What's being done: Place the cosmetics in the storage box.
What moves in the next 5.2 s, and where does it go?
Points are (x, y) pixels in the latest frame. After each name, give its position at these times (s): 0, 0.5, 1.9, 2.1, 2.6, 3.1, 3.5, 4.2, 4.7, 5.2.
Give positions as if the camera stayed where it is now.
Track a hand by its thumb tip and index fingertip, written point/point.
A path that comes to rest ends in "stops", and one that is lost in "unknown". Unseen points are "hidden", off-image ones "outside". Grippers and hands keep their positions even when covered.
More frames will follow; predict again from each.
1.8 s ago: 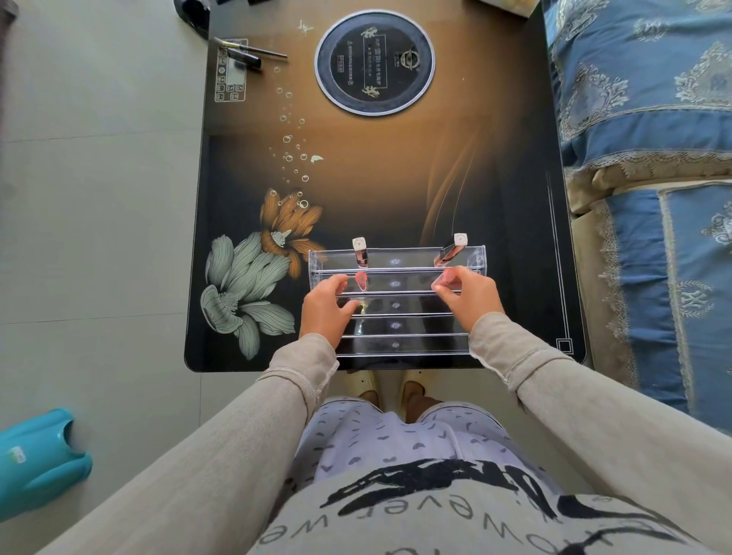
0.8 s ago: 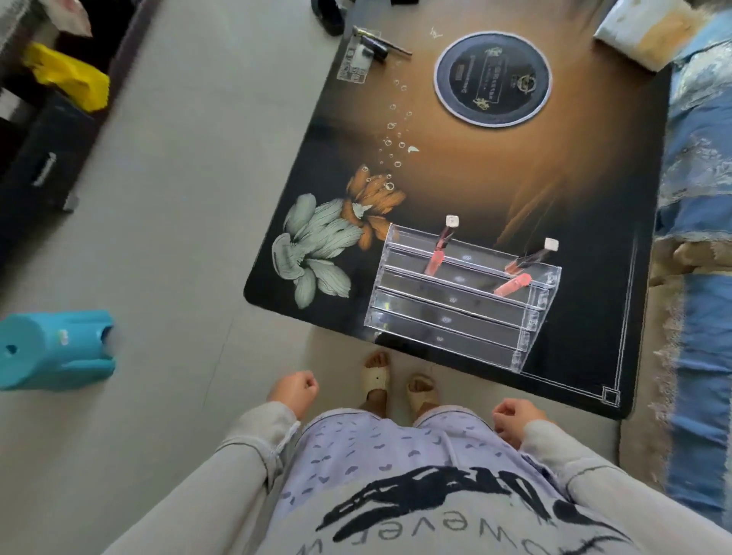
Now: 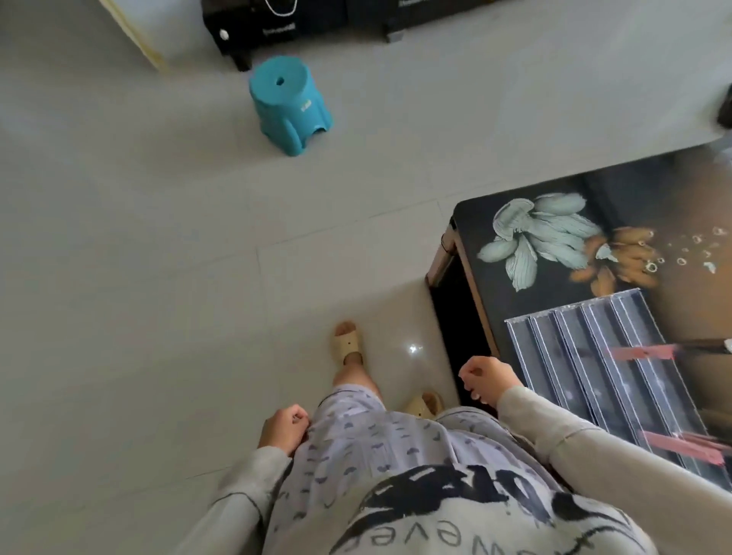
left hand: (304, 420)/(307, 426) (247, 303)/(248, 309) (363, 51)/(366, 44) (409, 9)/outside (476, 4)/outside outside outside outside outside outside
right hand: (468, 375)/(459, 379) (434, 331)/(422, 332) (465, 146)/(458, 149) (456, 139)/(449, 145) (544, 103)/(535, 108) (649, 75)/(642, 71) (681, 73)/(671, 71) outside outside outside

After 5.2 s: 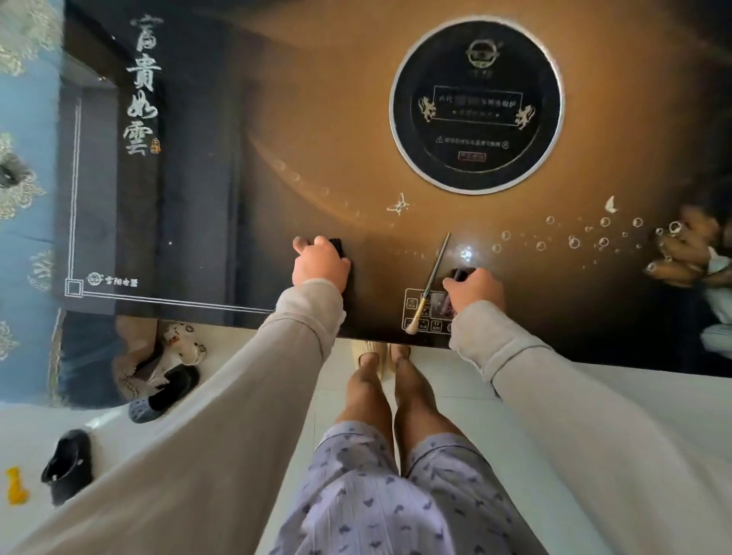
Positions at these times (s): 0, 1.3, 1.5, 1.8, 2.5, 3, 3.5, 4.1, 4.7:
dark lip gloss tube with black cap: (337, 252) (351, 380) (420, 388) (498, 420) (670, 470) outside outside outside outside
dark lip gloss tube with black cap: (456, 286) (520, 493) (535, 552) outside outside outside outside outside outside
left hand: (340, 261)/(318, 253) (355, 381)/(349, 367) (424, 389)/(415, 376) (505, 428)/(496, 399) (677, 479)/(660, 445) outside outside outside outside
right hand: (448, 280)/(459, 286) (507, 487)/(515, 479) (527, 544)/(525, 540) outside outside outside outside outside outside

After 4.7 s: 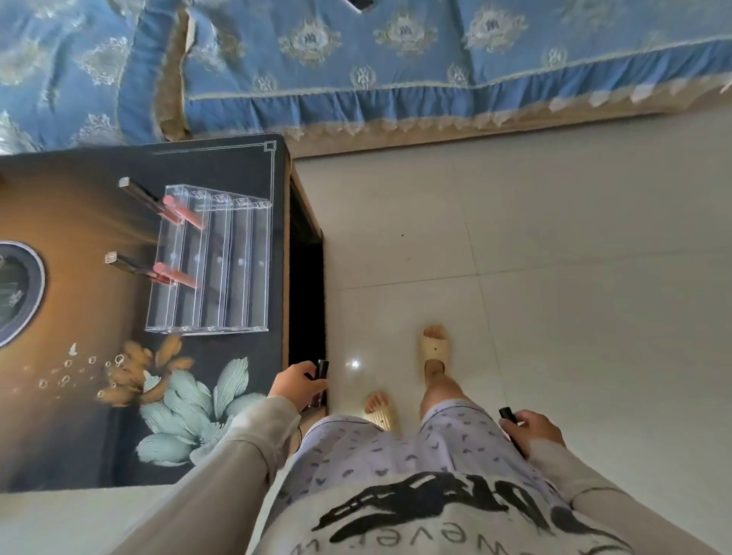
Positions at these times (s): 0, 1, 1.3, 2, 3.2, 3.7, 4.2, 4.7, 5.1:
dark lip gloss tube with black cap: (320, 380) (339, 354) (295, 313) (332, 306) (199, 283) (203, 280) stops
dark lip gloss tube with black cap: (511, 425) (425, 218) (394, 188) (318, 163) (205, 208) (207, 214) stops
left hand: (325, 382)/(318, 382) (341, 347)/(337, 354) (298, 311)/(297, 312) (329, 301)/(329, 310) (203, 281)/(194, 283) (208, 272)/(199, 277) (210, 273)/(198, 280) (215, 283)/(207, 290) (300, 324)/(306, 325)
right hand: (500, 418)/(507, 425) (416, 218)/(421, 220) (386, 191)/(394, 192) (309, 168)/(316, 168) (208, 211)/(198, 212) (208, 214)/(202, 217) (209, 215)/(202, 217) (214, 212)/(201, 212) (308, 188)/(312, 195)

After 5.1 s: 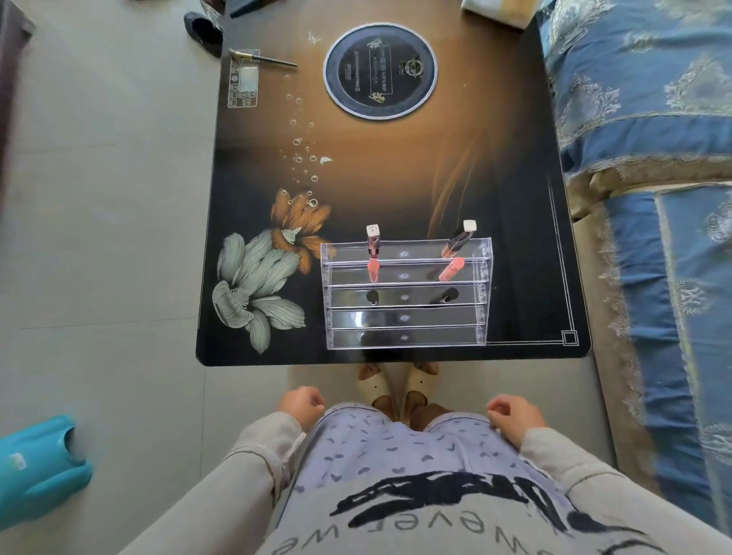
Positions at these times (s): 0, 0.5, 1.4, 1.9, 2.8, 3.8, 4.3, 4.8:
left hand: (318, 406)/(321, 406) (302, 452)/(307, 446) outside outside outside outside outside (14, 13)/(5, 2)
right hand: (491, 415)/(485, 414) (482, 409)/(482, 407) (310, 451)/(313, 462) (238, 467)/(248, 463) (96, 342)/(102, 347) (82, 228)/(81, 234) (100, 154)/(107, 163) (111, 110)/(116, 122)

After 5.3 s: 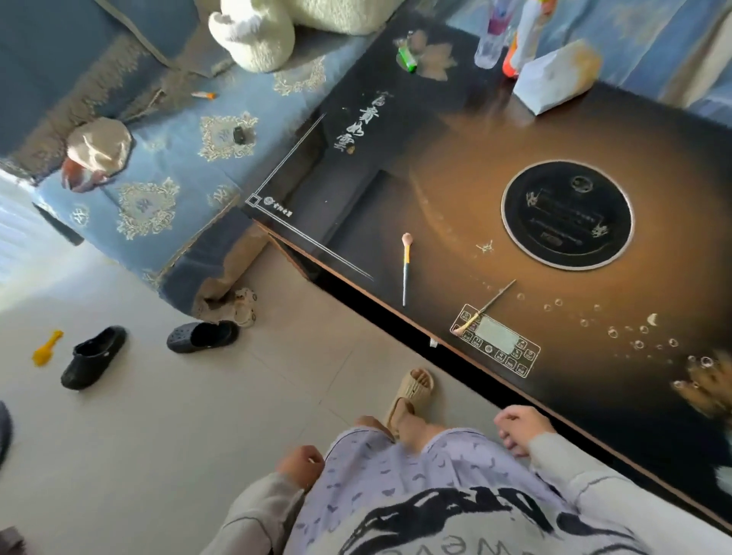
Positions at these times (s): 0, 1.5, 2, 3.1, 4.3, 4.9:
makeup brush with teal handle and gold ferrule: (406, 268) (375, 304) (361, 325) outside outside outside
slim makeup brush: (485, 307) (487, 353) (501, 461) outside outside outside
left hand: (319, 465)/(325, 469) (380, 300)/(376, 303) (361, 331)/(355, 332) outside outside outside
right hand: (506, 426)/(501, 433) (484, 353)/(486, 354) (496, 467)/(498, 466) outside outside outside

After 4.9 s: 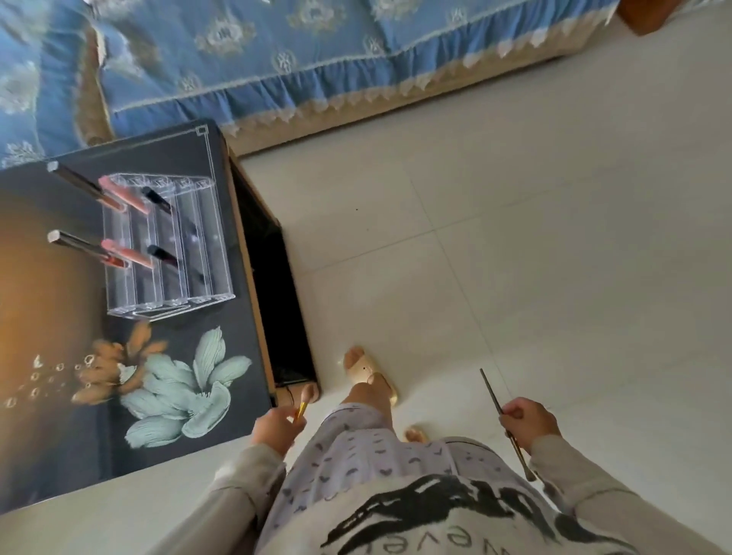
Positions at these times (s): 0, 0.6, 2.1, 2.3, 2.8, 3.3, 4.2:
makeup brush with teal handle and gold ferrule: (300, 412) (272, 292) (225, 242) (201, 228) (187, 222) (190, 232) (188, 236)
slim makeup brush: (507, 423) (450, 283) (284, 151) (271, 148) (263, 130) (250, 138) (206, 225)
left hand: (301, 417)/(305, 425) (273, 294)/(273, 296) (221, 237)/(229, 235) (192, 222)/(200, 228) (181, 225)/(179, 226) (192, 226)/(183, 229) (302, 266)/(306, 271)
right hand: (504, 421)/(502, 418) (449, 286)/(448, 286) (285, 151)/(286, 154) (273, 146)/(274, 150) (263, 128)/(264, 134) (250, 138)/(250, 143) (213, 224)/(208, 235)

